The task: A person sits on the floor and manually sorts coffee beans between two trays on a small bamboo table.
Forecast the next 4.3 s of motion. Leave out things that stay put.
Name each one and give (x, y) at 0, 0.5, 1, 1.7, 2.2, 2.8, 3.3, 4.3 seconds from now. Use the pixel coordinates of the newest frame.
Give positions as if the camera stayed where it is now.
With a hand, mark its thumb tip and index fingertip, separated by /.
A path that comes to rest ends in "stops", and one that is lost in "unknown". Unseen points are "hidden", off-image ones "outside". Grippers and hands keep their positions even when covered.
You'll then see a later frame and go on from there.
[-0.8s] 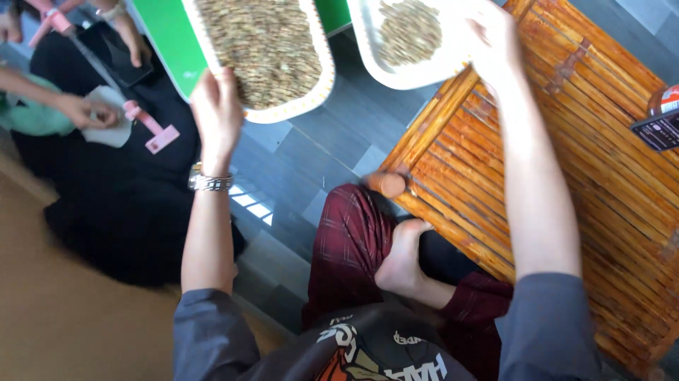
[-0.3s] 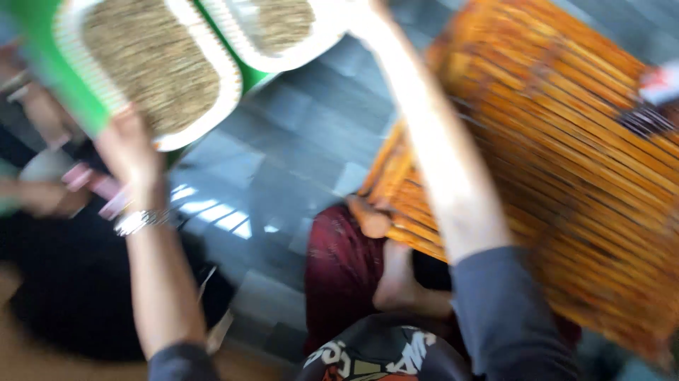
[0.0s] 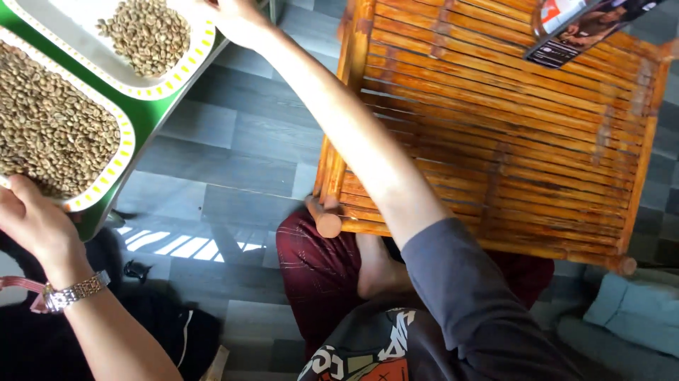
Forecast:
white tray full of coffee beans: (48, 122) (33, 152) (49, 234) stops
white tray with a small pile of coffee beans: (122, 32) (150, 129) stops
dark gray smartphone: (586, 30) (586, 30) (557, 38) (614, 79) (479, 120) (144, 159) (192, 108) (173, 234)
green folding lap table: (95, 90) (95, 90) (95, 90) (95, 90) (95, 90) (95, 90) (95, 90) (178, 117)
left hand: (12, 181)/(30, 175) outside/(14, 205) (178, 333)/(163, 331) (251, 320)/(236, 314) (269, 325)/(245, 323) (277, 330)/(253, 326) (273, 322)/(251, 315) (56, 263)/(94, 256)
right hand: (195, 1)/(203, 8) (530, 58)/(627, 70) (512, 55)/(580, 53) (653, 113)/(632, 68) (543, 166)/(438, 118) (106, 187)/(95, 175) (190, 138)/(186, 131) outside/(366, 2)

